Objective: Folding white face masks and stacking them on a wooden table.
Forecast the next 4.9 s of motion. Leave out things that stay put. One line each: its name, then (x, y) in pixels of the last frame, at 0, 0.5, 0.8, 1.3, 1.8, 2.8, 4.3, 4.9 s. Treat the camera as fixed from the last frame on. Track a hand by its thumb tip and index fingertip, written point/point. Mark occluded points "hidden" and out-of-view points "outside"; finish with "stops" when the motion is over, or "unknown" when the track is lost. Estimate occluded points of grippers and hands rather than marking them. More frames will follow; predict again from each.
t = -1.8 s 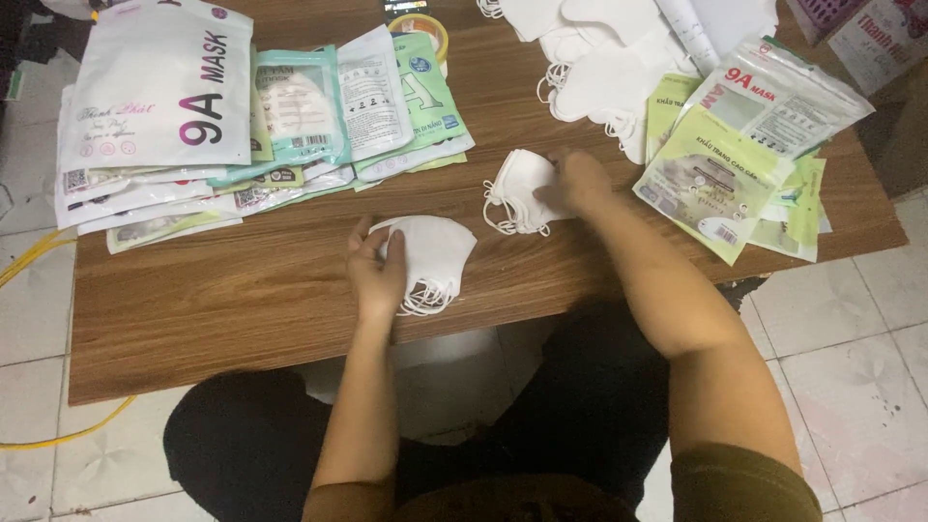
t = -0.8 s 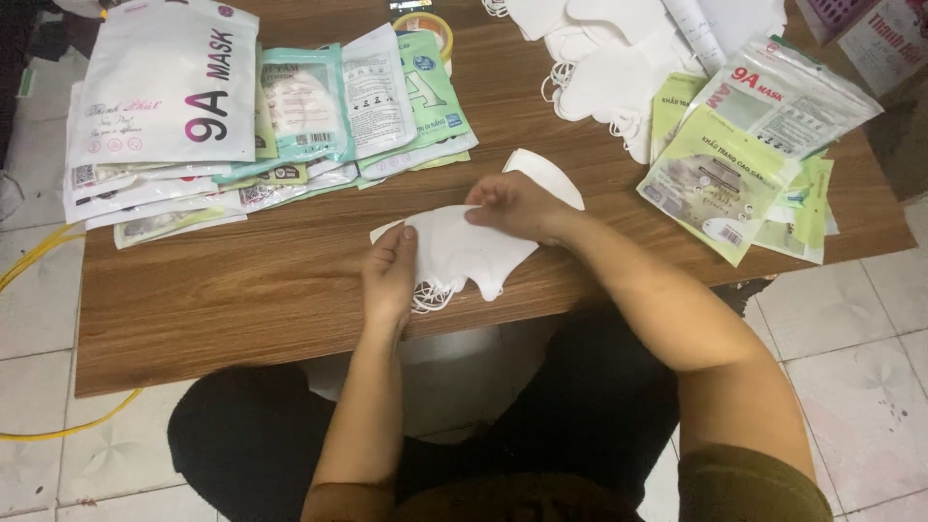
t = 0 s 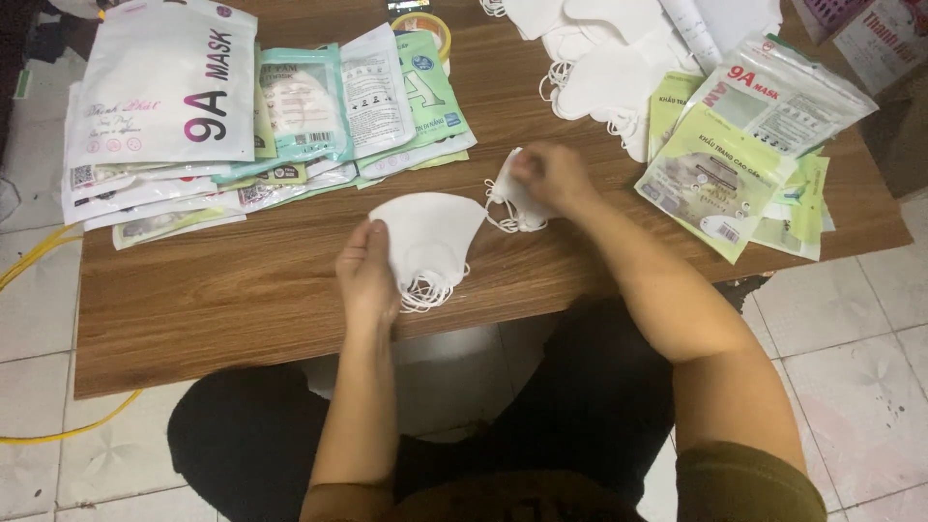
white face mask: (518, 193) (523, 188) (522, 186) (475, 222) (454, 250) (426, 242) hidden hidden
white face mask: hidden hidden hidden hidden (537, 184) (518, 188) (463, 255) (412, 224)
white face mask: hidden hidden hidden hidden hidden hidden (527, 182) (508, 192)
left hand: (375, 226)/(381, 214) (371, 226)/(379, 217) (374, 226)/(381, 217) (386, 225)/(395, 217) (413, 234)/(421, 225) (375, 225)/(383, 218) (417, 234)/(426, 225) (360, 226)/(363, 218)
right hand: (514, 173)/(520, 165) (524, 195)/(545, 147) (533, 185)/(545, 154) (481, 195)/(478, 189) (450, 229)/(448, 223) (531, 194)/(539, 163) (459, 231)/(455, 220) (527, 199)/(535, 168)

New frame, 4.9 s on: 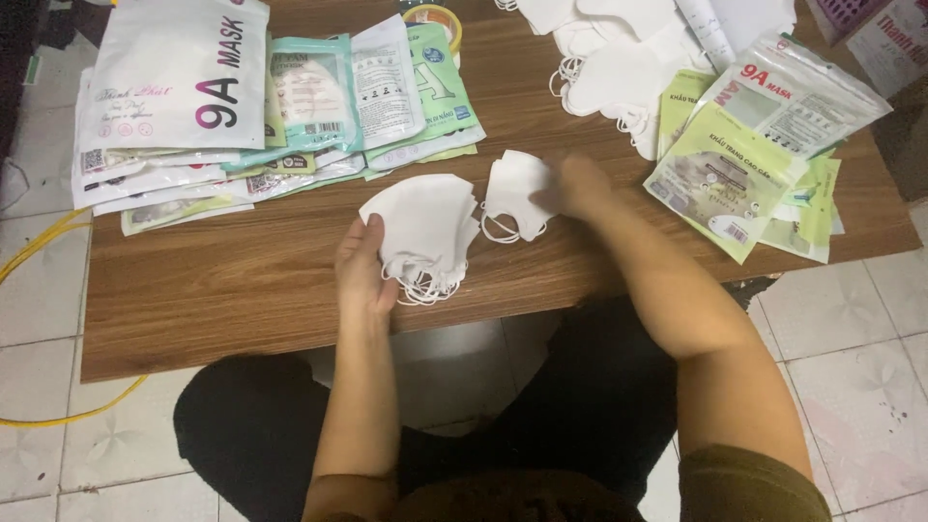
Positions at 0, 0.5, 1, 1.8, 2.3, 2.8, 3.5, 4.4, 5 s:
stack of white face masks: (426, 258) (436, 258) (440, 264) (441, 274) (445, 262) stops
white face mask: (423, 220) (440, 233) (439, 244) hidden hidden hidden hidden hidden hidden
white face mask: (519, 191) (520, 192) (522, 194) (454, 256) (444, 239) (429, 230) hidden hidden hidden
white face mask: hidden hidden hidden (535, 181) (516, 196) (522, 148) (463, 222) (471, 173) (402, 221)
left hand: (370, 222)/(374, 213) (403, 237)/(411, 218) (408, 245)/(420, 226) (414, 231)/(418, 228) (399, 219)/(404, 207) (378, 216)/(385, 205) (397, 217)/(414, 210) (383, 212)/(391, 203) (349, 213)/(350, 206)
right hand: (537, 199)/(547, 169) (538, 204)/(544, 178) (547, 176)/(546, 163) (460, 226)/(458, 218) (526, 196)/(538, 165) (540, 141)/(546, 129) (473, 191)/(473, 186) (494, 139)/(498, 130) (455, 184)/(457, 177)

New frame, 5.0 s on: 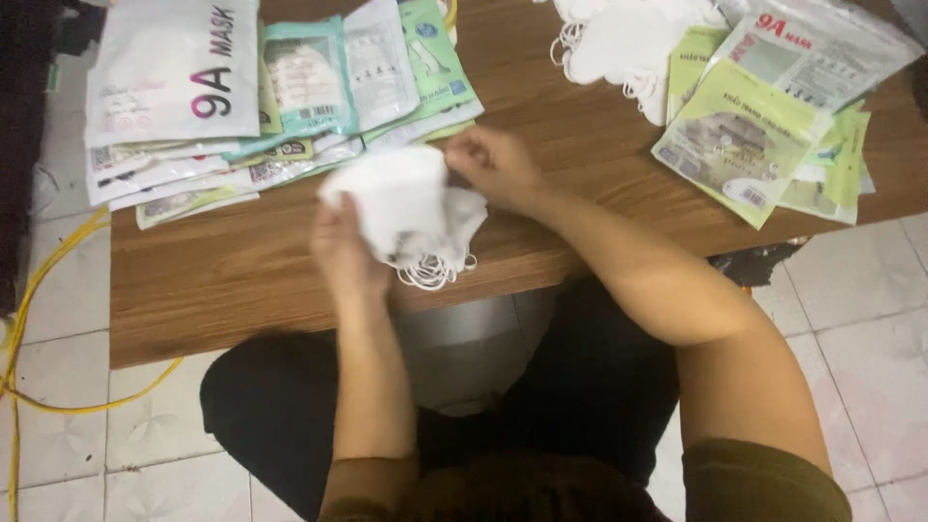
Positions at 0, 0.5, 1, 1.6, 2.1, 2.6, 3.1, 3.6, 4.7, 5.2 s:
stack of white face masks: (447, 232) (438, 215) (554, 149) (533, 148) stops
white face mask: (389, 199) (336, 209) (416, 216) (448, 230) (446, 231) hidden hidden hidden hidden hidden
white face mask: hidden hidden hidden (550, 144) (547, 143) (474, 216) (448, 223) (446, 228) hidden hidden
white face mask: hidden hidden hidden hidden hidden (561, 139) (543, 146) (544, 149) (459, 221) (453, 223)
left hand: (338, 194)/(340, 187) (315, 204)/(316, 190) (372, 204)/(374, 191) (412, 222)/(421, 195) (410, 223)/(421, 205) (419, 211)/(424, 202) (413, 211)/(420, 205) stops
right hand: (445, 157)/(448, 151) (448, 244)/(420, 228) (563, 183)/(539, 154) (559, 163)/(577, 103) (571, 133)/(569, 103) (472, 198)/(468, 188) (552, 131)/(558, 110) (558, 155)/(565, 128) (463, 195)/(458, 185) (533, 134)/(528, 125)

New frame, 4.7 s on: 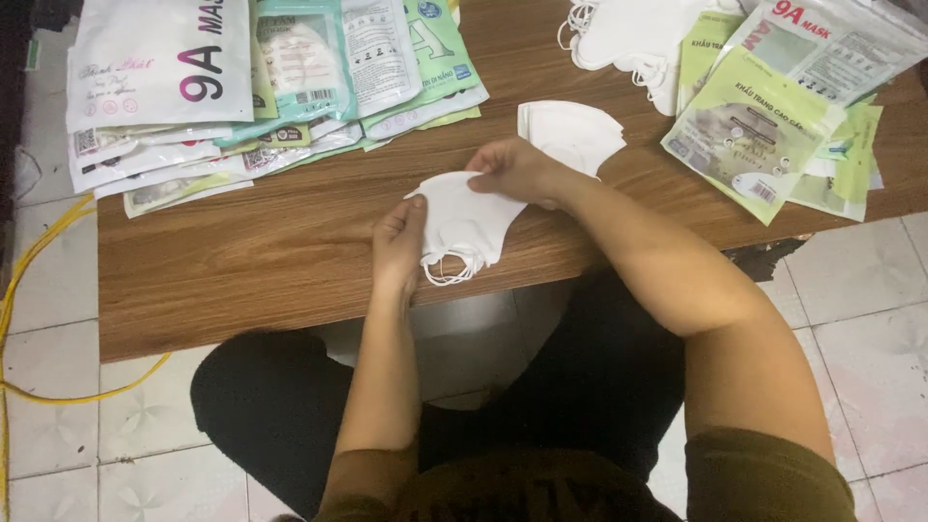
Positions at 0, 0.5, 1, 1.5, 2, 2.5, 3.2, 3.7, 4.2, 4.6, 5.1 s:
white face mask: (571, 135) (571, 135) (553, 143) (559, 135) (471, 212) (467, 212) (470, 212) (459, 214) (448, 208) (448, 211) hidden
white face mask: hidden hidden hidden hidden (572, 135) (572, 135) (572, 135) (553, 142) (555, 146) (558, 135) (480, 200)
left hand: (417, 201)/(430, 201) (421, 206)/(430, 203) (420, 208)/(429, 203) (420, 207)/(428, 203) (418, 203)/(427, 201) (417, 202)/(428, 201) (413, 202)/(425, 197) (424, 205)/(424, 200) (404, 201)/(406, 191) stops
right hand: (470, 188)/(465, 177) (543, 125)/(538, 116) (571, 150)/(582, 119) (576, 114)/(578, 103) (481, 189)/(476, 167) (473, 184)/(473, 170) (473, 188)/(473, 177) (566, 139)/(567, 112) (568, 155)/(585, 126) (583, 118)/(579, 89) (489, 178)/(486, 174)

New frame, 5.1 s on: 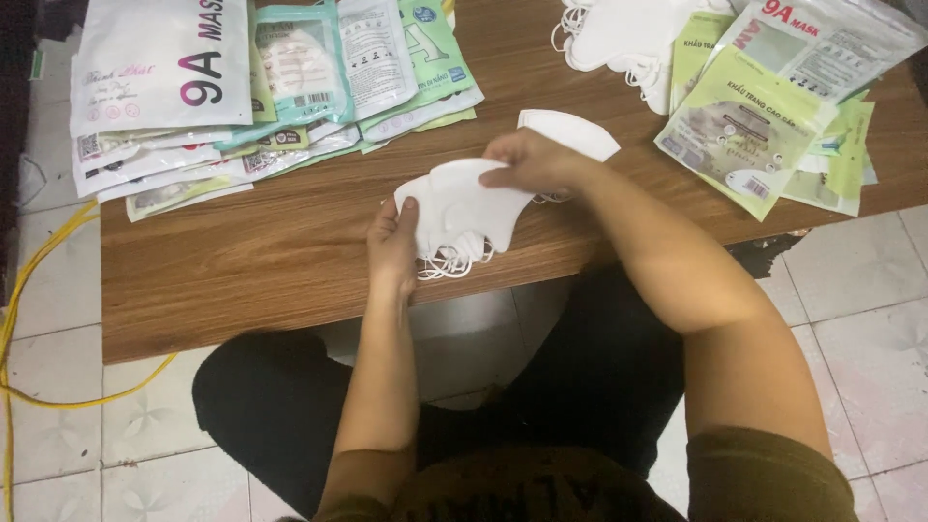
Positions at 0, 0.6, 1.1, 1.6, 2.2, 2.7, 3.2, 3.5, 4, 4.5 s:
white face mask: (477, 202) (445, 208) (445, 211) (443, 209) hidden hidden hidden hidden hidden hidden
white face mask: (570, 136) (570, 136) (549, 148) (555, 123) (462, 213) (443, 200) (440, 200) (445, 203) (432, 208) hidden
white face mask: hidden hidden hidden hidden (558, 146) (558, 146) (548, 148) (551, 141) (505, 147) (461, 209)
left hand: (407, 202)/(411, 192) (399, 198)/(405, 193) (401, 199)/(406, 196) (404, 203)/(413, 196) (416, 201)/(420, 196) (398, 198)/(398, 190) (404, 202)/(372, 162) (413, 212)/(413, 191) (414, 207)/(419, 197) (409, 200)/(422, 201)
right hand: (485, 180)/(483, 176) (530, 135)/(531, 122) (566, 151)/(579, 127) (577, 99)/(578, 77) (466, 192)/(465, 190) (532, 124)/(541, 118) (565, 151)/(581, 115) (576, 127)/(570, 99) (535, 127)/(530, 99) (472, 182)/(471, 168)

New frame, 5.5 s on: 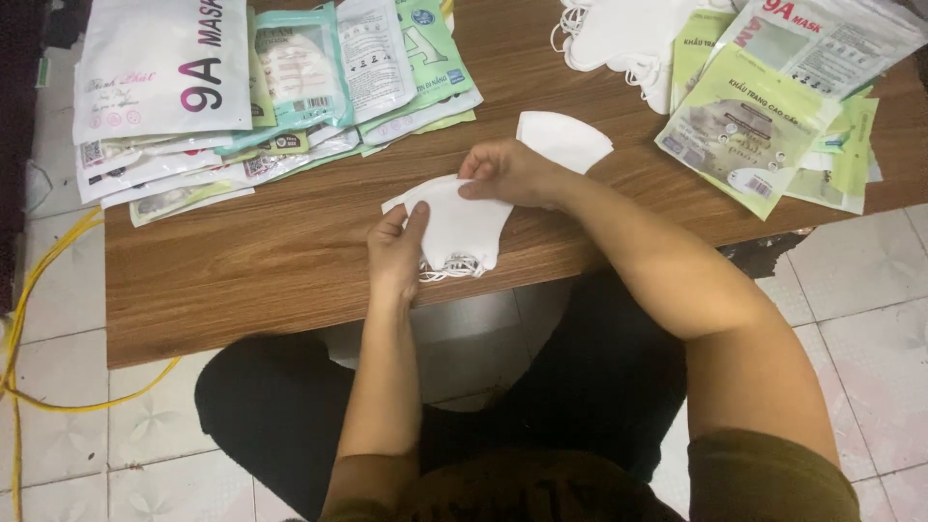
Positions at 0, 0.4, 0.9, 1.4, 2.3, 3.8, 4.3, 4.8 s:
white face mask: (457, 220) (435, 215) (432, 209) hidden hidden hidden hidden hidden
white face mask: (566, 141) (546, 147) (547, 149) (476, 196) (437, 208) hidden hidden hidden
white face mask: hidden hidden hidden (568, 135) (546, 149) (439, 212) (434, 209) hidden
white face mask: hidden hidden hidden hidden hidden (549, 154) (533, 116) (453, 212)
left hand: (420, 207)/(425, 206) (401, 203)/(401, 197) (394, 202)/(405, 192) (396, 199)/(409, 193) (384, 198)/(396, 191) (387, 202)/(398, 193) (387, 201)/(405, 193) (403, 199)/(418, 195)
right hand: (465, 195)/(465, 182) (552, 159)/(568, 121) (570, 129)/(570, 121) (484, 169)/(481, 161) (555, 155)/(571, 113) (555, 163)/(573, 133) (543, 125)/(540, 95) (460, 209)/(456, 191)

